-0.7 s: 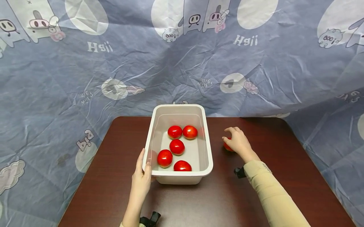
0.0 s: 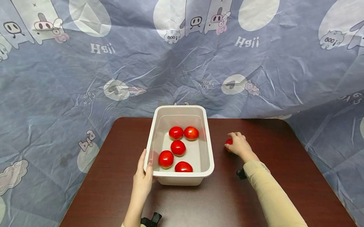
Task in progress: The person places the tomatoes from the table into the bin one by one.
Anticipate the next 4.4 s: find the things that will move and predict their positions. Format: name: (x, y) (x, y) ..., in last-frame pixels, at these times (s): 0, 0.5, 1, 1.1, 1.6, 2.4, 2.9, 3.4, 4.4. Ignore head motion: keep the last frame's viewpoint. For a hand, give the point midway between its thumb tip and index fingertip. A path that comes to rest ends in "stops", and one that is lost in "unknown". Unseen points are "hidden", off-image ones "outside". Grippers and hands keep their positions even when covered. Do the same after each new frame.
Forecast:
red tomato: (230, 145) (230, 145) (230, 145) (230, 145) (230, 140) (223, 126) (214, 122) (201, 131) (187, 153)
right hand: (232, 139) (232, 142) (233, 144) (232, 145) (232, 139) (225, 125) (216, 120) (201, 129) (198, 135)

